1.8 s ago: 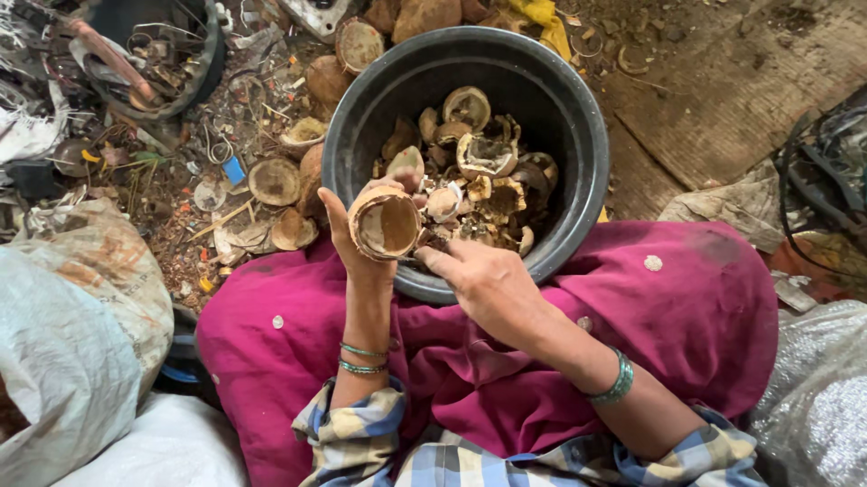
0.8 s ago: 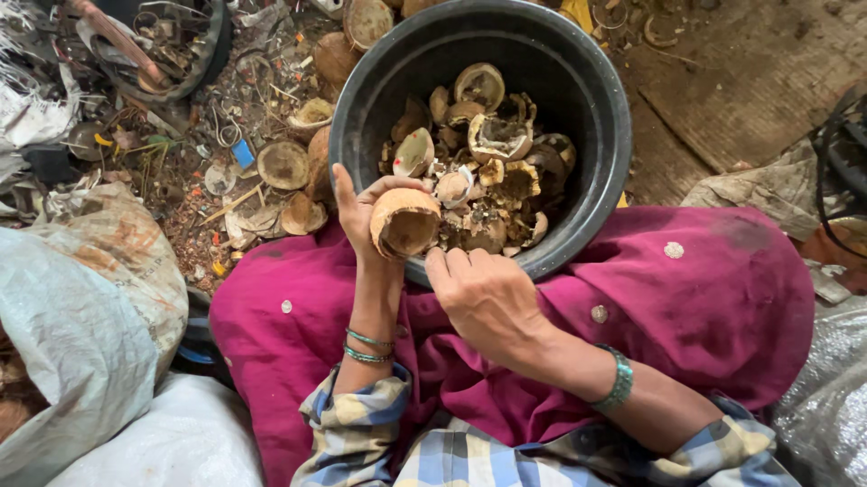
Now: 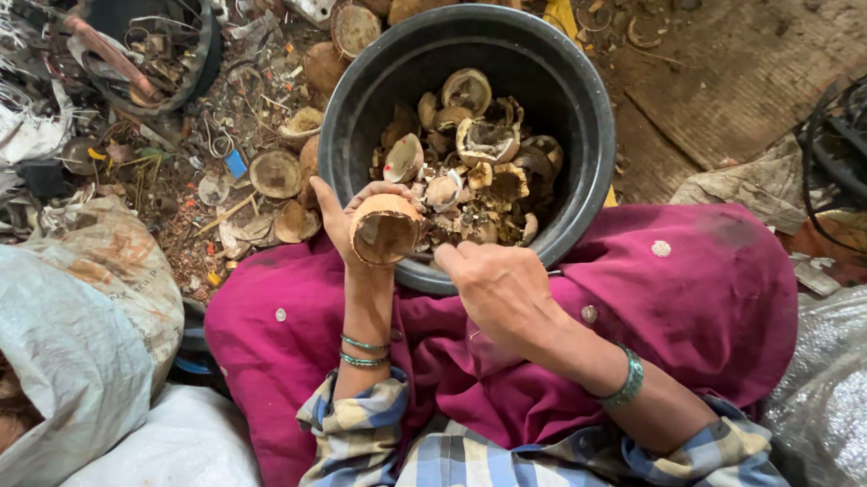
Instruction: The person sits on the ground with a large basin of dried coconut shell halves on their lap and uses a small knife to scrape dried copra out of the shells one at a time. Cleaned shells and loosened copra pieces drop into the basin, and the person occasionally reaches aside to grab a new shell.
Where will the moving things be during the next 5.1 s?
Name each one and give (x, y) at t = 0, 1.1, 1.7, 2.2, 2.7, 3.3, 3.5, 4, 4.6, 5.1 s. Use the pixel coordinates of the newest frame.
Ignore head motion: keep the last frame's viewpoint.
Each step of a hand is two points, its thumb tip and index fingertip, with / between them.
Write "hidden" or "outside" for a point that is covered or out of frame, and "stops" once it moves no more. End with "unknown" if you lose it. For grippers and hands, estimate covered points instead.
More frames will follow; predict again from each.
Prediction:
small hollow coconut shell half: (385, 229) (394, 215) (380, 217) (396, 231) (386, 211) (393, 226) (405, 234) (395, 210) (400, 214) (388, 208)
small metal knife: (423, 256) (414, 248) (414, 244) (409, 244) (404, 244) (405, 245) (406, 246) (407, 246) (424, 247) (433, 228)
left hand: (308, 182)/(396, 194) (296, 190)/(388, 177) (299, 179)/(383, 181) (308, 187)/(401, 192) (297, 192)/(379, 178) (327, 164)/(409, 193) (348, 163)/(425, 204) (301, 184)/(386, 175) (316, 189)/(395, 184) (299, 182)/(381, 172)
right hand: (460, 275)/(456, 268) (449, 261)/(445, 260) (457, 256)/(446, 255) (440, 280)/(440, 278) (439, 254)/(438, 257) (457, 275)/(455, 271) (444, 279)/(445, 277) (435, 253)/(430, 251) (424, 251)/(441, 254) (462, 241)/(466, 243)

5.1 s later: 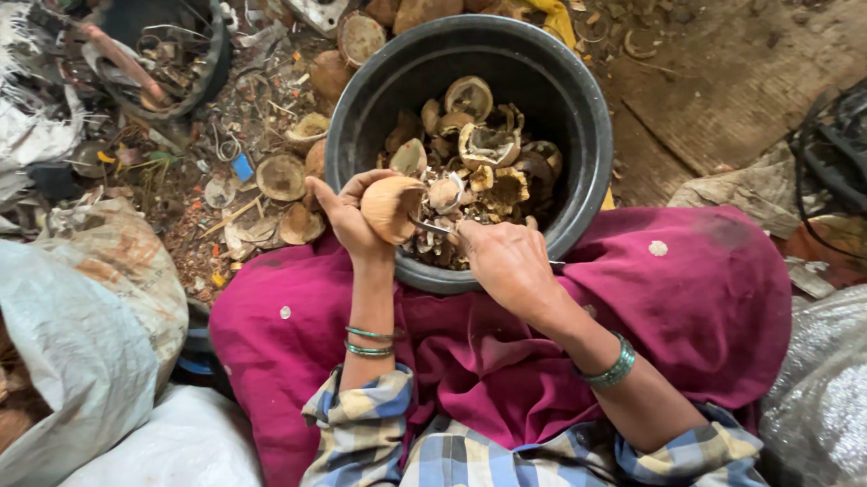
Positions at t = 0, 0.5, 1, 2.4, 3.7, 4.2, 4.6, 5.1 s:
small hollow coconut shell half: (393, 208) (383, 216) (390, 224) (380, 221) (404, 205) (393, 225) (391, 220) (384, 206)
small metal knife: (436, 227) (423, 249) (407, 259) (411, 257) (429, 233) (423, 235) (419, 236) (414, 237)
left hand: (306, 182)/(386, 174) (309, 180)/(382, 179) (307, 195)/(389, 188) (307, 186)/(378, 188) (366, 170)/(381, 162) (343, 184)/(381, 190) (346, 181)/(378, 180) (330, 172)/(373, 172)
right hand: (465, 240)/(469, 242) (462, 266)/(451, 256) (436, 274)/(440, 275) (443, 266)/(445, 268) (459, 242)/(454, 240) (447, 249)/(443, 242) (447, 262)/(437, 251) (422, 242)/(440, 247)

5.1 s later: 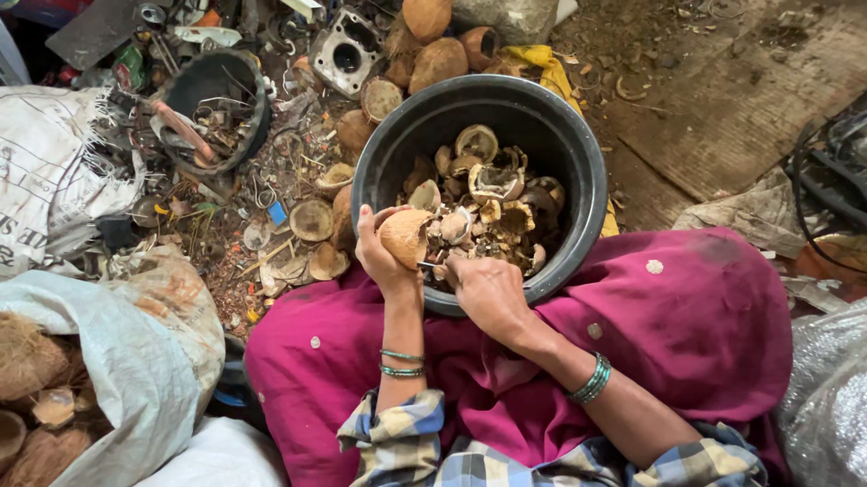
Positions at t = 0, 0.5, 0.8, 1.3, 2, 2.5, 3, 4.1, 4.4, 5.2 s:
small hollow coconut shell half: (405, 238) (409, 230) (401, 227) (395, 238) (5, 385) (77, 382) stops
small metal knife: (432, 265) (437, 255) (440, 248) (494, 209) (482, 191) (489, 191) (600, 130) (535, 156) (533, 156) (308, 68)
left hand: (358, 210)/(395, 209) (365, 199)/(394, 202) (354, 200)/(389, 199) (344, 212)/(376, 212) outside (82, 390)/(67, 393) (147, 394)/(107, 399) (345, 203)/(331, 196) (327, 207)/(314, 199) (254, 205)/(243, 202)
right hand: (440, 269)/(456, 274) (444, 257)/(456, 267) (469, 257)/(473, 261) (496, 217)/(499, 213) (503, 207)/(513, 205) (509, 203)/(519, 194) (598, 159)/(585, 171) (544, 175)/(559, 165) (542, 175)/(557, 168) (312, 81)/(338, 84)

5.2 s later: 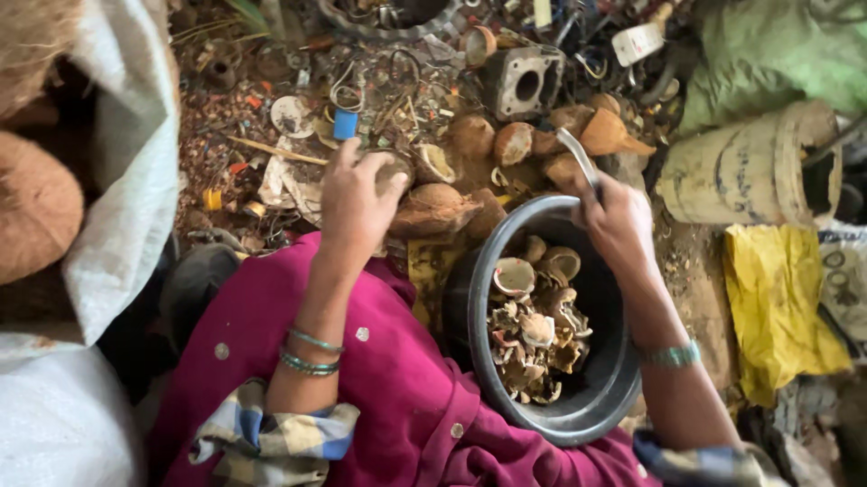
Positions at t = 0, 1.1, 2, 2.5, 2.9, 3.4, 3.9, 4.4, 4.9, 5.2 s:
small metal knife: (580, 162) (487, 154) (462, 232) (518, 320) (518, 403) (581, 434) (549, 441) (538, 439) (553, 417) (559, 389)
deep coconut shell with fibre tuft: hidden hidden (416, 195) (407, 221) (446, 300) (530, 349) (513, 374) (512, 385) (519, 348) (516, 311)
left hand: (402, 179)/(388, 159) (416, 176)/(402, 165) (376, 157)/(418, 159) (364, 172)/(416, 173) (421, 256)/(458, 243) (510, 309)/(545, 315) (501, 335)/(527, 332) (506, 334)/(523, 344) (516, 310)/(530, 312) (515, 279)/(522, 276)
right hand: (580, 178)/(578, 192) (488, 180)/(499, 169) (477, 246)/(482, 221) (535, 349)/(535, 328) (570, 429)/(559, 410) (611, 456)/(612, 440) (574, 459)/(570, 438) (567, 458)/(565, 435) (574, 442)/(568, 422) (575, 420)/(569, 411)

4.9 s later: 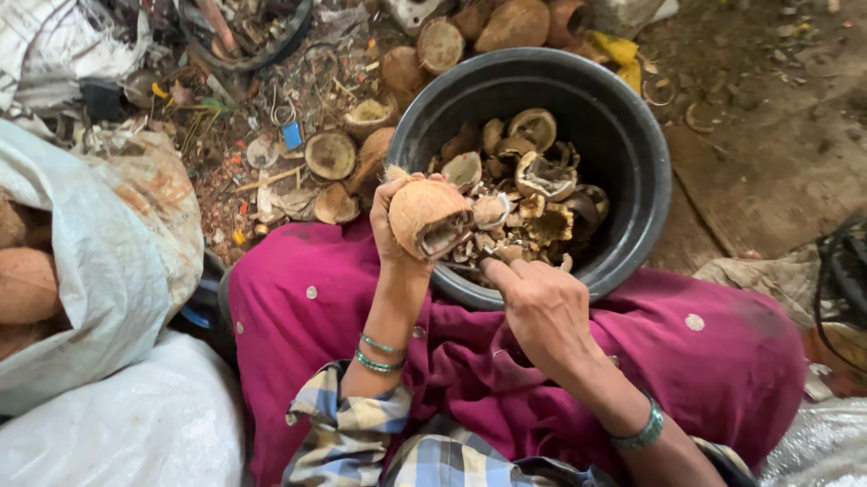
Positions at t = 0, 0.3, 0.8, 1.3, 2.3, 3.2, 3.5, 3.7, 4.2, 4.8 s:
small metal knife: (465, 268) (481, 239) (504, 234) (489, 235) (478, 231) (483, 251) (487, 248) (490, 254) (483, 250) (519, 194)
deep coconut shell with fibre tuft: (429, 218) (438, 185) (441, 191) (453, 198) (442, 187) (459, 211) (461, 208) (456, 203) (450, 197) (438, 192)
left hand: (398, 183)/(418, 178) (409, 156)/(422, 148) (413, 161)/(435, 157) (431, 164)/(452, 162) (401, 150)/(432, 150) (440, 167)/(454, 172) (439, 164)/(450, 168) (433, 162)/(443, 166) (421, 158)/(438, 161) (405, 158)/(431, 152)
right hand: (507, 285)/(488, 267) (520, 264)/(510, 257) (549, 262)/(538, 256) (485, 261)/(494, 244) (503, 254)/(505, 237) (514, 265)/(514, 265) (519, 263)/(519, 257) (528, 272)/(521, 257) (528, 266)/(513, 258) (539, 234)/(536, 223)

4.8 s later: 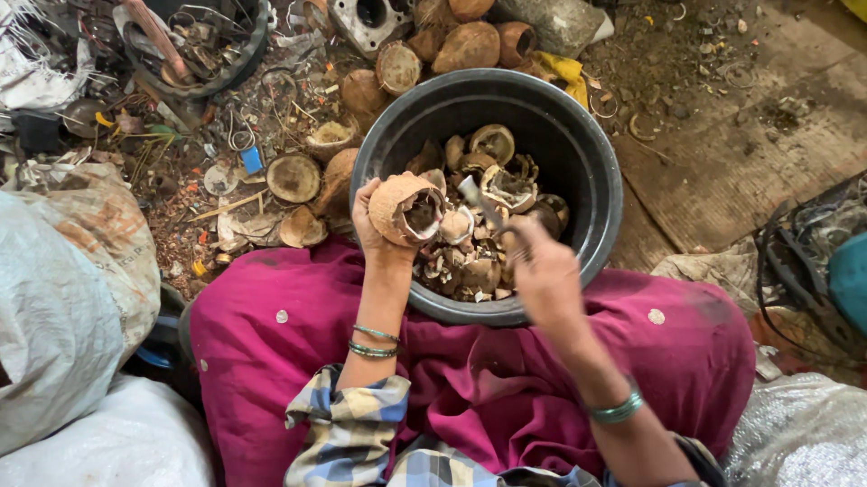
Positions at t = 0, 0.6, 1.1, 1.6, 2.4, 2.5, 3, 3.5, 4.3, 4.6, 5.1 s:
small metal knife: (485, 207) (461, 232) (464, 243) (476, 227) (445, 251) (449, 250) (444, 246) (474, 239) (443, 253) (440, 255) (455, 238)
deep coconut shell with fibre tuft: (406, 210) (405, 214) (414, 211) (425, 178) (421, 206) (423, 205) (425, 213) (408, 202) (418, 213) (413, 214) (408, 213)
left hand: (371, 178)/(396, 171) (363, 183)/(376, 186) (367, 177)/(400, 174) (381, 183)/(402, 163) (379, 173)/(417, 169) (377, 173)/(417, 169) (392, 182)/(426, 176) (394, 181)/(382, 171) (388, 174)/(411, 175) (386, 180)/(400, 180) (373, 183)/(404, 176)
right hand: (506, 244)/(503, 233) (473, 253)/(477, 234) (491, 264)/(487, 244) (498, 255)/(494, 232) (474, 272)/(474, 262) (473, 268)/(475, 264) (465, 263)/(466, 252) (490, 262)/(495, 260) (465, 266)/(473, 270) (459, 270)/(469, 275) (479, 254)/(481, 271)

